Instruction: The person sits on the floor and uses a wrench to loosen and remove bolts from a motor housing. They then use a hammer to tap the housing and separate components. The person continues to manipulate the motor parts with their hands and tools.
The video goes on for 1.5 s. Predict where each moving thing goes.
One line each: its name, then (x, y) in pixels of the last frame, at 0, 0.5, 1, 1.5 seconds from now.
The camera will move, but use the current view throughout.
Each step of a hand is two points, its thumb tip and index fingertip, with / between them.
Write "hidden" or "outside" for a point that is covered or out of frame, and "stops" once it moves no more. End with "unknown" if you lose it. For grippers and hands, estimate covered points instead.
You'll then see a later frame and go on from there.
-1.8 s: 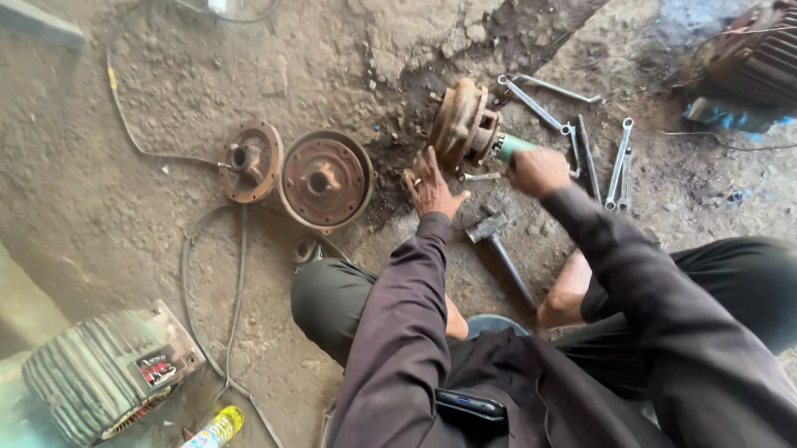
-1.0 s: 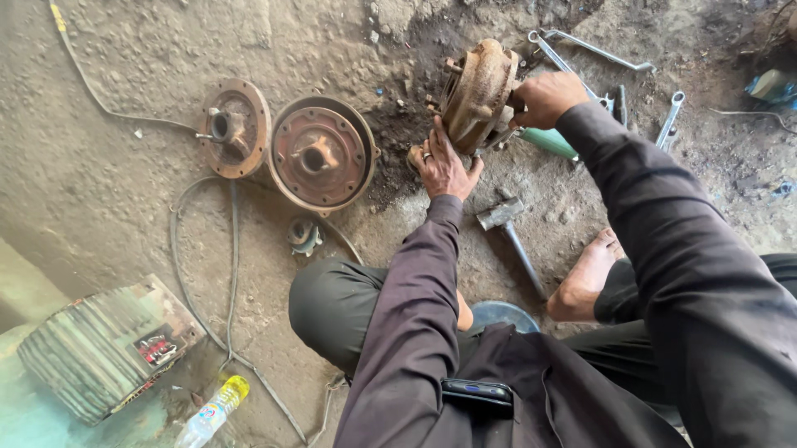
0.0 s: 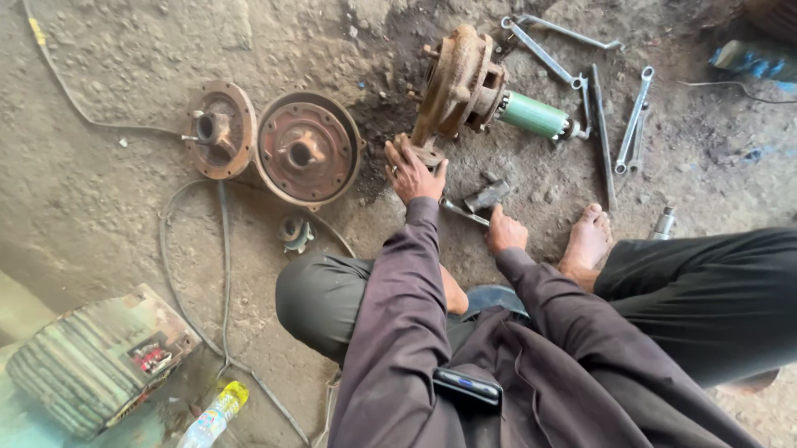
rusty pump housing with green rotor: (471, 87) (464, 79) (456, 76) (459, 71)
offset ring wrench: (467, 214) (473, 177) (491, 106) hidden
left hand: (446, 159)/(396, 128) (428, 146)/(381, 110) (451, 137)/(397, 84) (448, 128)/(398, 81)
right hand: (482, 225)/(495, 205) (483, 184)/(489, 181) (487, 112)/(498, 110) (481, 129)/(494, 138)

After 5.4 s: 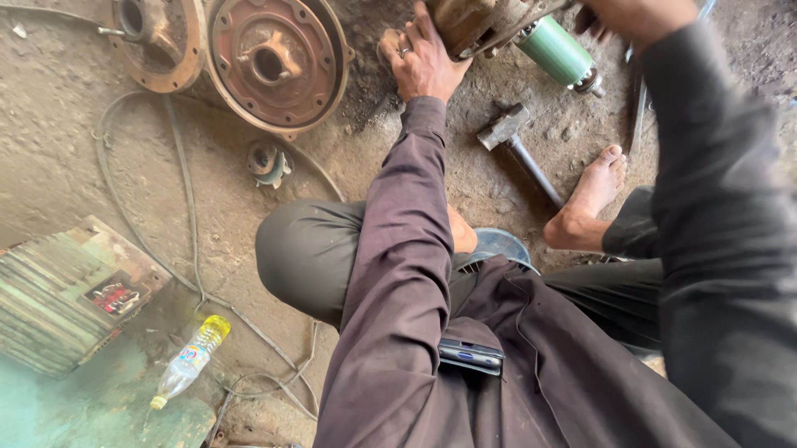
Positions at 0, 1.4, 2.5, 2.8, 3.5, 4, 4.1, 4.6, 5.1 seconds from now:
rusty pump housing with green rotor: (492, 22) outside outside outside outside outside outside outside outside
offset ring wrench: hidden hidden (468, 125) (482, 122) (545, 16) (523, 32) (507, 51) (447, 95) (465, 94)
left hand: (476, 48)/outside (556, 378)/(559, 361) (458, 115)/(470, 60) (450, 109)/(451, 23) (483, 53)/outside (470, 53)/outside (463, 58)/outside (415, 54)/(400, 18) (464, 40)/(452, 48)

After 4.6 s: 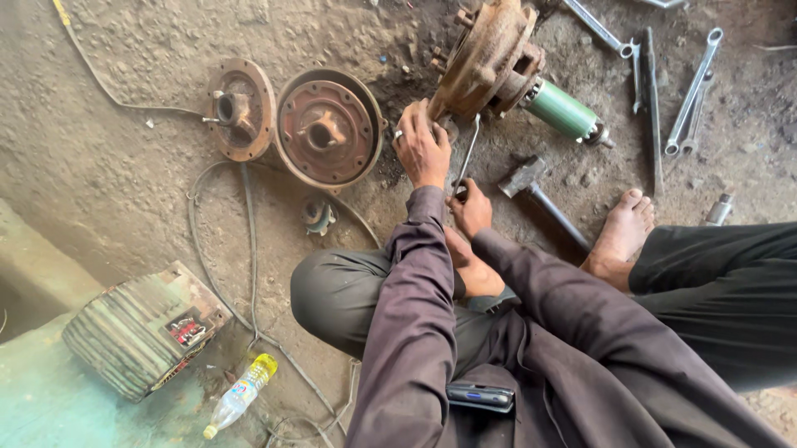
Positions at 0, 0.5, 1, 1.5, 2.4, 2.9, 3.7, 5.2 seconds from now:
offset ring wrench: (467, 156) (484, 154) hidden hidden (466, 135) (466, 135) (466, 135) (470, 120)
left hand: (436, 125)/(423, 100) (477, 112)/(469, 119) (478, 109)/(478, 109) (477, 105)/(480, 104) (508, 136)/(510, 147) (575, 174)/(565, 157) (497, 243)/(482, 244) (460, 131)/(446, 142)
right hand: (451, 192)/(459, 179) (473, 161)/(485, 157) (549, 244)/(539, 234) (546, 234)/(535, 222) (560, 206)/(561, 191) (583, 150)/(576, 149) (668, 119)/(687, 120) (466, 162)/(481, 158)

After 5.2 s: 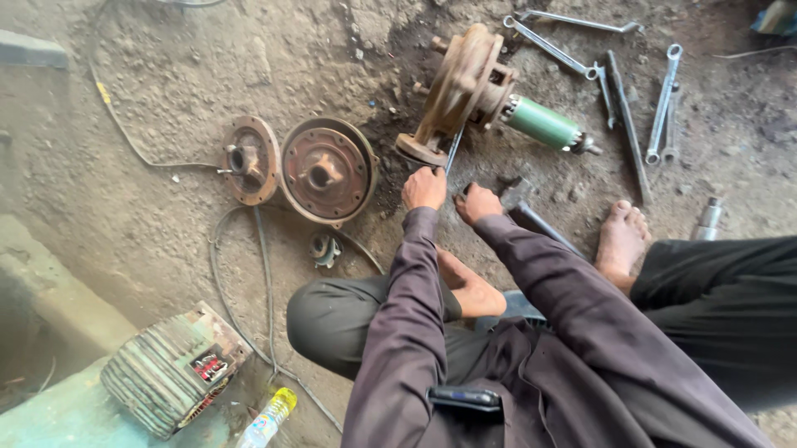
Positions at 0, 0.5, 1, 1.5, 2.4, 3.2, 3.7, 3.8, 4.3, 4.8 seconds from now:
rusty pump housing with green rotor: (471, 90) (488, 59) (491, 59) (493, 66) (483, 57) (489, 48) (471, 76) (464, 89) (486, 79) (482, 81)
offset ring wrench: (452, 152) (484, 162) (517, 172) (559, 172) (540, 169) (537, 166) (564, 178) (564, 177) (654, 86) (583, 110)
left hand: (442, 163)/(433, 174) (459, 131)/(450, 142) (389, 88)/(413, 85) (425, 106)/(425, 105) outside/(435, 20) (479, 84)/(452, 28) (468, 120)/(430, 80) (464, 132)/(428, 99) (461, 119)/(446, 58) (464, 121)/(441, 63)
right hand: (453, 191)/(468, 186) (443, 171)/(453, 177) (504, 190)/(507, 198) (542, 187)/(536, 195) (535, 187)/(537, 191) (530, 185)/(532, 188) (546, 196)/(548, 202) (545, 197)/(549, 203) (631, 121)/(620, 127) (576, 135)/(574, 146)

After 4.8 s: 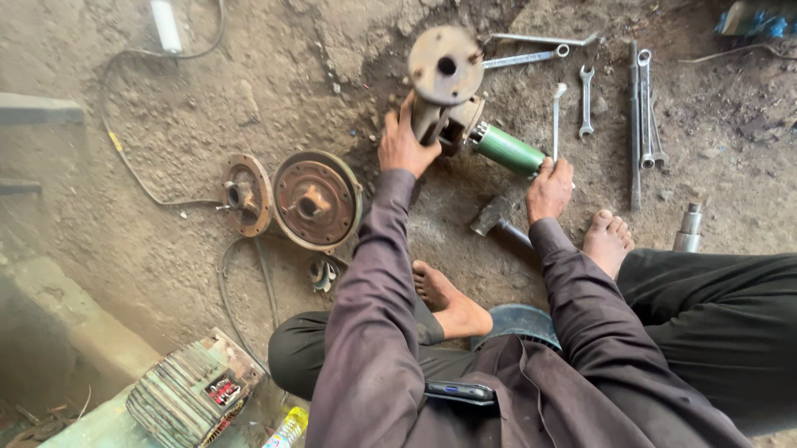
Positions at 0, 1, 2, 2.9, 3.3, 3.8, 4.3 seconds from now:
rusty pump housing with green rotor: (451, 106) (441, 124) (454, 104) (456, 100) (441, 125) (431, 158) (452, 120)
offset ring wrench: (555, 124) (523, 142) (552, 58) (547, 131) (542, 135) (549, 142) (510, 135)
left hand: (437, 145)/(408, 93) (437, 161)/(407, 105) (450, 130)/(417, 82) (461, 133)/(427, 68) (437, 169)/(396, 126) (431, 180)/(361, 145) (479, 78)/(458, 54)
right hand: (549, 150)/(550, 161) (527, 167)/(533, 173) (553, 70)/(560, 82) (547, 152)/(554, 154) (549, 153)/(555, 159) (550, 160)/(554, 164) (530, 157)/(532, 160)

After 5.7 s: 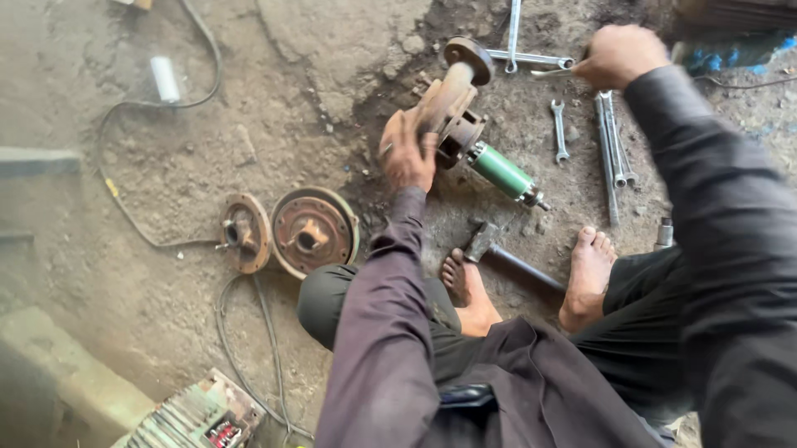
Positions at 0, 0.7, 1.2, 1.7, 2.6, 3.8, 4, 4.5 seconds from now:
rusty pump housing with green rotor: (453, 118) (449, 122) (447, 120) (426, 162) (428, 177) (418, 185) (427, 175) (424, 173)
offset ring wrench: (560, 72) (593, 130) (576, 125) (566, 131) (555, 147) (461, 154) (466, 143) (482, 148)
left hand: (429, 132)/(405, 111) (450, 132)/(430, 159) (450, 129)/(442, 143) (428, 177)/(426, 181) (453, 166)/(415, 136) (421, 197)/(393, 161) (434, 176)/(407, 136) (452, 169)/(444, 151)
right hand: (565, 73)/(591, 73) (629, 133)/(629, 123) (616, 122)/(616, 109) (606, 130)/(604, 117) (579, 146)/(583, 136) (481, 121)/(477, 140) (487, 105)/(484, 126) (520, 104)/(511, 120)

